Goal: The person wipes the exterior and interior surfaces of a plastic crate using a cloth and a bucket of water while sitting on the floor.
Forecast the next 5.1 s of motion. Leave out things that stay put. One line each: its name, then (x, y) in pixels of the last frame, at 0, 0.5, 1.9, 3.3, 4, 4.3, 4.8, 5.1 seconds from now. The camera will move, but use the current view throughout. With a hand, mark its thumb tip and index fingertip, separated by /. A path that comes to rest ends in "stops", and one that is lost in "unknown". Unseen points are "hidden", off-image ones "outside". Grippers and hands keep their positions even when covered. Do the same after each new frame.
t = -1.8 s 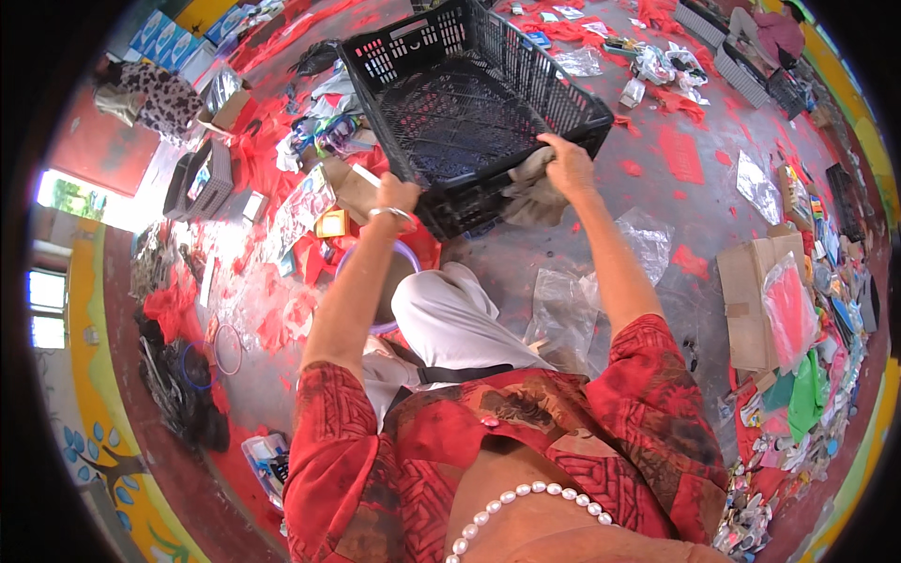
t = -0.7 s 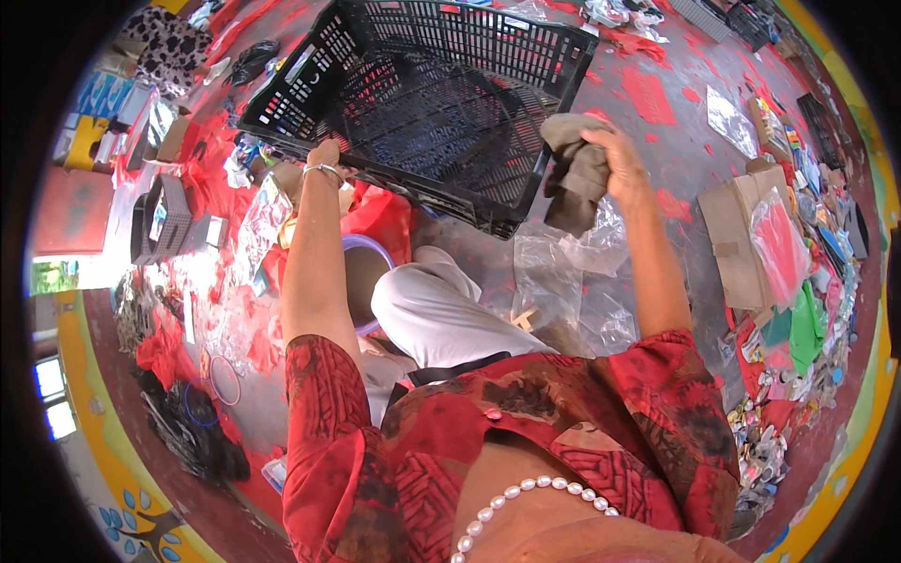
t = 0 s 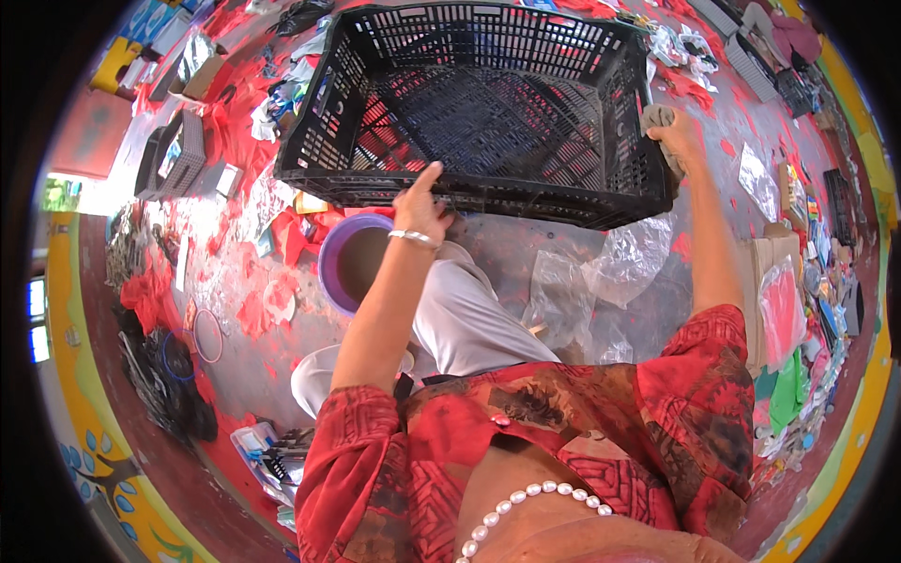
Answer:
large black plastic crate: (476, 118) (402, 126) (377, 105) (389, 108) (404, 96) (400, 93) (450, 86) (414, 87)
gray-brown cloth: (662, 134) (489, 39) (377, 120) (394, 92) (439, 83) (518, 94) (439, 71) (404, 93)
left hand: (433, 167)/(430, 177) (313, 169)/(268, 182) (320, 151)/(288, 154) (324, 150)/(295, 151) (328, 140)/(295, 147) (329, 137)/(297, 142) (343, 131)/(310, 127) (331, 136)/(298, 142)
right hand: (651, 132)/(655, 115) outside (361, 107)/(360, 104) (384, 71)/(380, 62) (438, 76)/(434, 71) (523, 79)/(528, 76) (404, 70)/(405, 71) (380, 123)/(375, 119)

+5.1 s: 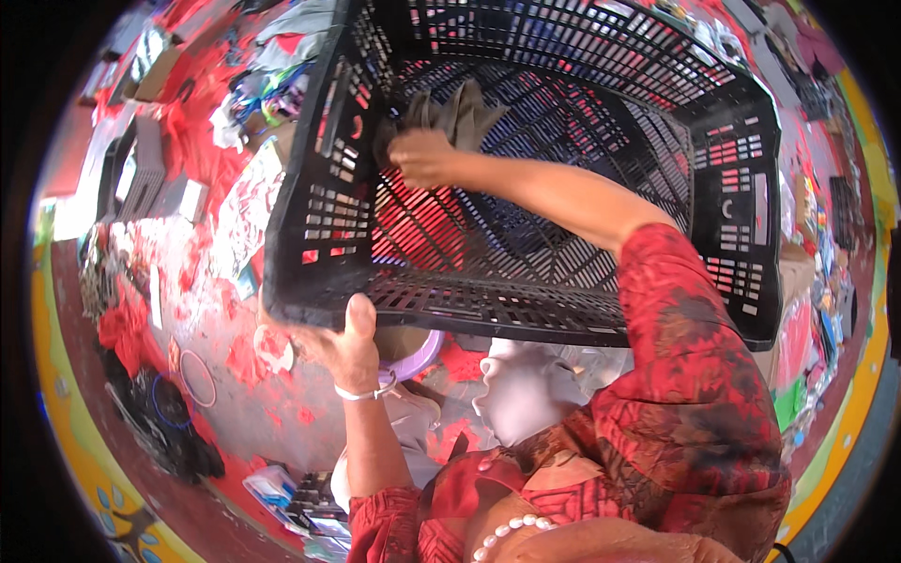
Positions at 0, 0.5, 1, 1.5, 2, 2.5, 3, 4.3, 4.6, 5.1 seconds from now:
large black plastic crate: (524, 162) (491, 206) (517, 199) (491, 268) (498, 276) (500, 268) (495, 282) (576, 169) (607, 166) (590, 177)
gray-brown cloth: (443, 120) (454, 109) (436, 208) (524, 227) (454, 241) (433, 266) (444, 253) (667, 117) (678, 120) (629, 93)
left hand: (354, 293)/(275, 280) (351, 298)/(272, 290) (341, 300)/(324, 281) (352, 309)/(343, 277) (341, 307)/(326, 275) (351, 302)/(338, 274) (348, 299)/(329, 272) (357, 276)/(329, 250) (377, 270)/(327, 246) (387, 271)/(301, 257)
right hand: (405, 175)/(395, 165) (415, 78)/(412, 70) (393, 246)/(383, 233) (490, 234)/(482, 228) (458, 276)/(462, 268) (398, 261)/(387, 247) (407, 247)/(405, 241) (668, 97)/(677, 100) (653, 91)/(659, 93) (645, 119)/(629, 100)

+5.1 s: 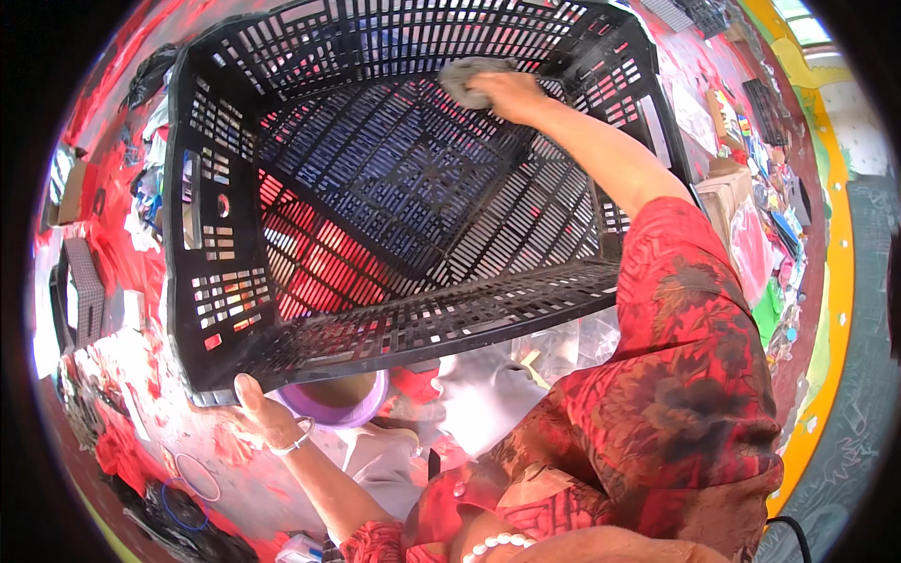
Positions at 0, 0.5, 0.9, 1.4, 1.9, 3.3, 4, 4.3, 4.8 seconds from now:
large black plastic crate: (415, 197) (389, 219) (443, 289) outside (486, 403) (439, 426) outside outside (587, 449)
gray-brown cloth: (472, 79) (528, 126) (514, 293) (722, 364) (751, 217) (667, 113) (709, 329) (699, 358) (599, 381)
left hand: (235, 370)/(191, 368) (240, 380)/(198, 387) (159, 412)/(127, 423) (498, 414)/(449, 399) (338, 386)/(330, 397) (358, 391)/(345, 395) (514, 476)/(396, 470) (532, 485)/(435, 491) (273, 440)/(208, 392)
right hand: (497, 99)/(475, 86) (516, 116)/(529, 113) (527, 275)/(512, 260) (738, 360)/(735, 333) (796, 184)/(784, 150) (692, 87)/(686, 84) (741, 277)/(695, 285) (726, 308)/(683, 307) (602, 326)/(576, 331)

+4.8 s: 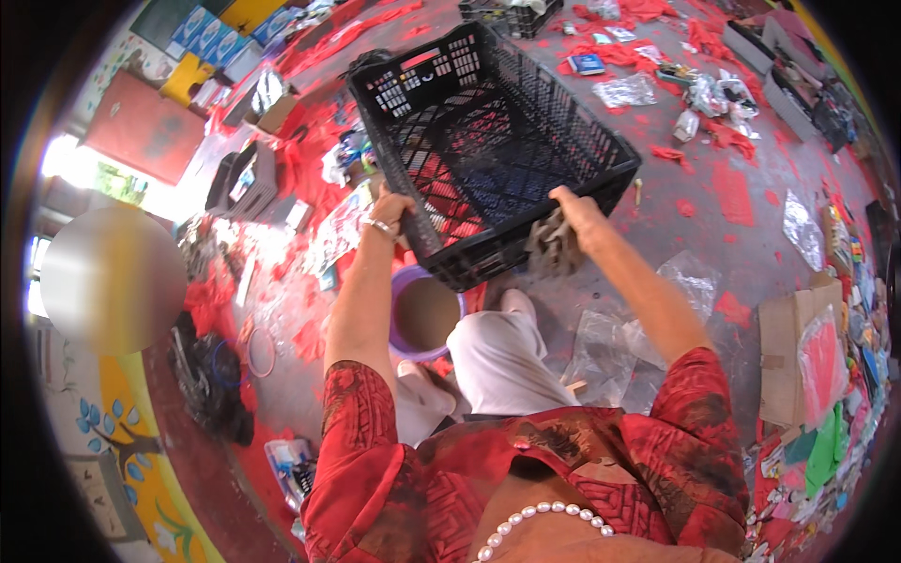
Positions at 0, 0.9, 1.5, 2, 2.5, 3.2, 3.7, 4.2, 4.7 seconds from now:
large black plastic crate: (490, 152) (447, 196) (447, 201) (456, 148) (457, 154) (506, 155) stops
gray-brown cloth: (555, 245) (522, 297) (586, 287) (624, 131) (591, 160) (622, 263) (679, 266) (718, 331) (705, 333)
left hand: (405, 204)/(391, 181) (392, 282)/(381, 267) (360, 293)/(350, 274) (368, 259)/(351, 236) (364, 252)/(343, 229) (388, 212)/(358, 216) (371, 471)/(223, 357) unknown
right hand: (545, 191)/(546, 211) (530, 238)/(525, 256) (563, 240)/(585, 248) (597, 101)/(619, 107) (578, 152)/(582, 152) (594, 210)/(606, 216) (687, 232)/(688, 228) (731, 299)/(730, 306) (725, 301)/(723, 304)

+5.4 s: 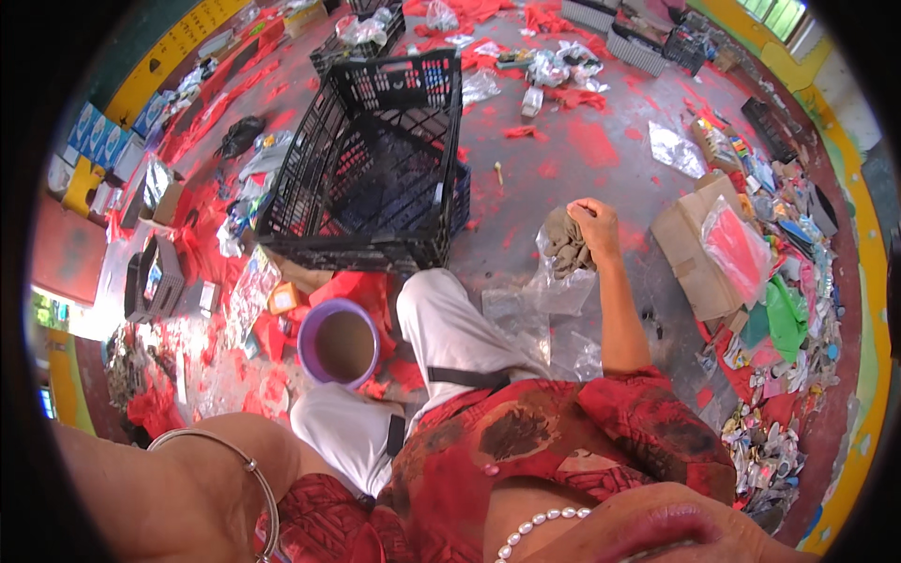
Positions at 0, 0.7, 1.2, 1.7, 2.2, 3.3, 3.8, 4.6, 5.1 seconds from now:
gray-brown cloth: (567, 242) (605, 215) (588, 232) (583, 270) (546, 268) (573, 237) (680, 171) (677, 162) (710, 265)
right hand: (577, 207)/(578, 208) (621, 176)/(620, 178) (611, 192)/(612, 195) (599, 226)/(599, 226) (560, 225)/(564, 226) (583, 198)/(586, 199) (702, 165)/(706, 143) (673, 235)/(690, 203) (713, 193)/(736, 149)

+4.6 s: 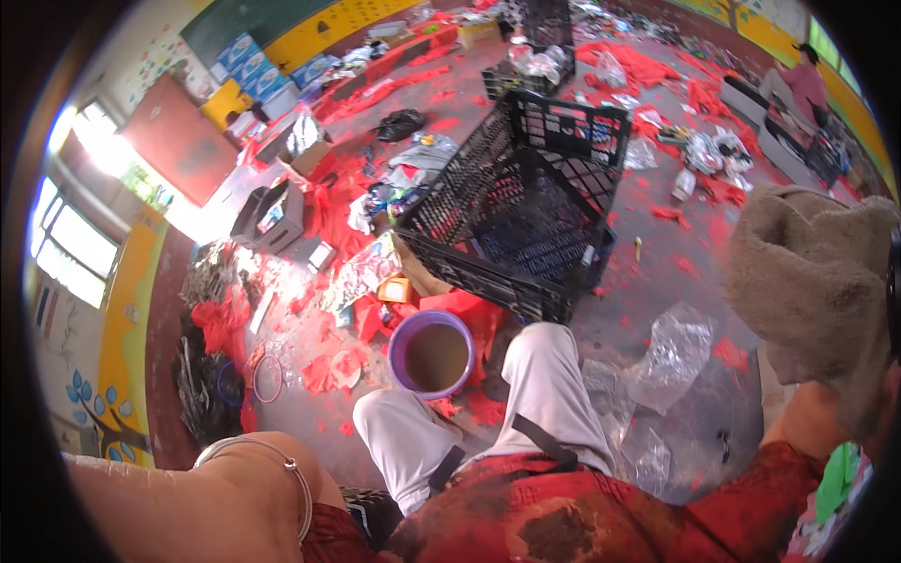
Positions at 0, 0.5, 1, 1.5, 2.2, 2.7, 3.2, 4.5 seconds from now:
large black plastic crate: (518, 208) (518, 208) (518, 208) (518, 208) (518, 208) (512, 226) (507, 231) (469, 238)
gray-brown cloth: (816, 289) (816, 385) (743, 318) (681, 274) (640, 320) (596, 294) (581, 293) (512, 201)
right hand: (797, 352)/(815, 327) (837, 325)/(860, 291) (739, 276)/(755, 234) (673, 254)/(677, 246) (626, 283)/(634, 278) (573, 247)/(599, 265) (560, 257)/(579, 269) (504, 192)/(511, 186)

